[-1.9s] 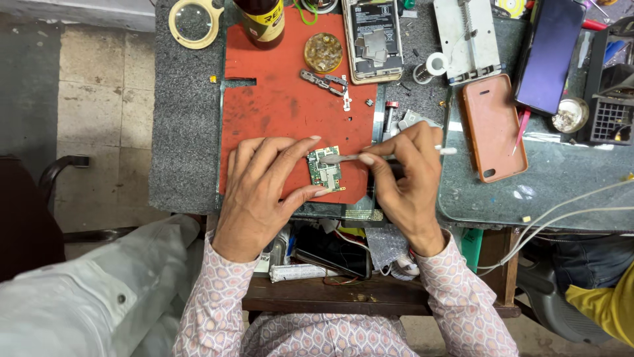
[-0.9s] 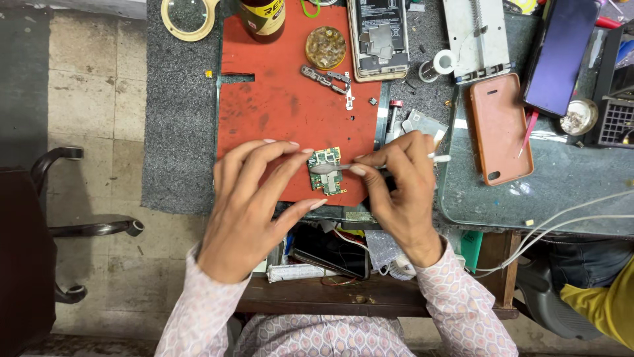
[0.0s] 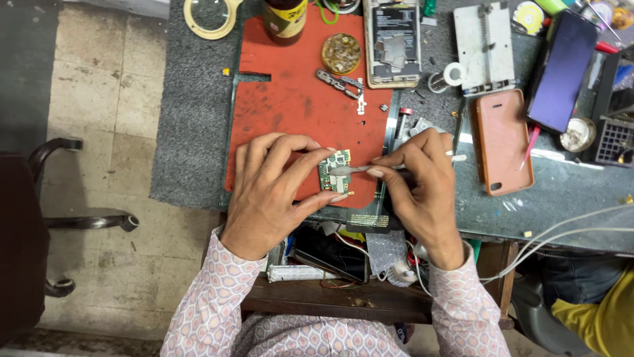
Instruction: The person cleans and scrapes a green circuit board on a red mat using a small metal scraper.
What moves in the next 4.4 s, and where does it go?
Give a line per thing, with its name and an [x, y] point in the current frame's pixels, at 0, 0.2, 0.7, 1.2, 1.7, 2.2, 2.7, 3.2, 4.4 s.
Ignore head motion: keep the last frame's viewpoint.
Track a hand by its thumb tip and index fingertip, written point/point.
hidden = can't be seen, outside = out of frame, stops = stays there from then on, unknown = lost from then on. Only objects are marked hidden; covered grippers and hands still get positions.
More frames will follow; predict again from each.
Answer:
right hand: [369, 167]/[374, 163] [372, 167]/[377, 164] [365, 169]/[373, 166] [371, 163]/[375, 161] [369, 166]/[376, 164] [380, 164]/[387, 161] [365, 164]/[373, 161] [377, 166]/[383, 163] [368, 165]/[379, 164]

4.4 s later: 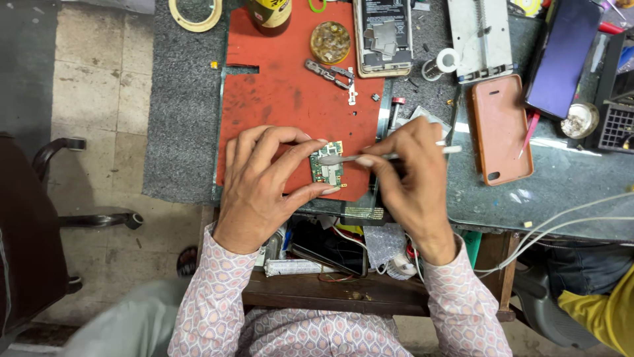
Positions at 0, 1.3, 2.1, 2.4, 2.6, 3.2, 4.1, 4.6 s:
slim gray brush-like scraper: [388, 156] [383, 154] [389, 152] [387, 152] [388, 150] [388, 161] [389, 177] [415, 192]
right hand: [359, 156]/[370, 154] [362, 153]/[371, 151] [361, 150]/[368, 146] [360, 149]/[367, 145] [364, 149]/[370, 146] [367, 155]/[374, 153] [401, 197]/[372, 163] [409, 205]/[426, 175]

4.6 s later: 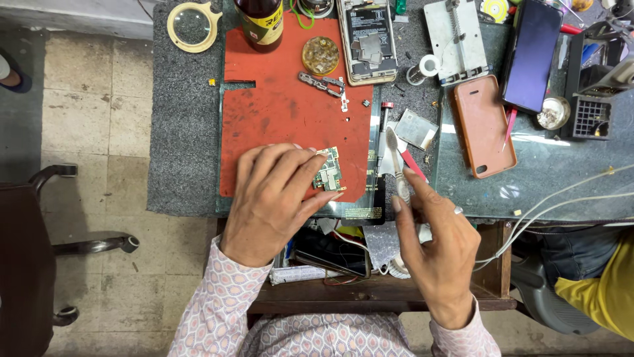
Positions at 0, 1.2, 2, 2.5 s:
slim gray brush-like scraper: [402, 188] [389, 208] [357, 214] [347, 210]
left hand: [334, 198]/[320, 155] [315, 192]/[320, 137] [318, 193]/[311, 149] [321, 193]/[316, 148]
right hand: [398, 201]/[411, 172] [383, 206]/[387, 183] [357, 229]/[348, 188] [350, 232]/[343, 183]

